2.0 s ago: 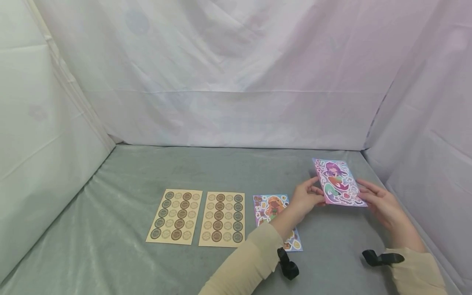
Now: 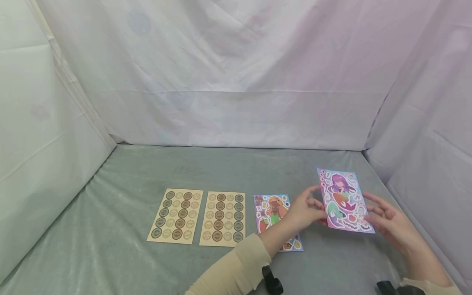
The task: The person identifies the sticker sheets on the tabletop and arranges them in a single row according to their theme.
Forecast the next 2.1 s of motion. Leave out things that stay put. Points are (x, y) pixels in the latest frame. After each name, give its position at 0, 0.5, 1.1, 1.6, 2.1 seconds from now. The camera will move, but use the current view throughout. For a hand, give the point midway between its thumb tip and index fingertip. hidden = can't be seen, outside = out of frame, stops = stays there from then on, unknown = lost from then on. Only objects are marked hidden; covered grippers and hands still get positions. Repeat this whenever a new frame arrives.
purple-haired mermaid sticker sheet: (345, 201) (343, 206) (339, 213) (335, 219) (332, 220)
left hand: (328, 202) (326, 207) (323, 216) (317, 220) (315, 222)
right hand: (368, 206) (365, 210) (360, 220) (356, 223) (351, 224)

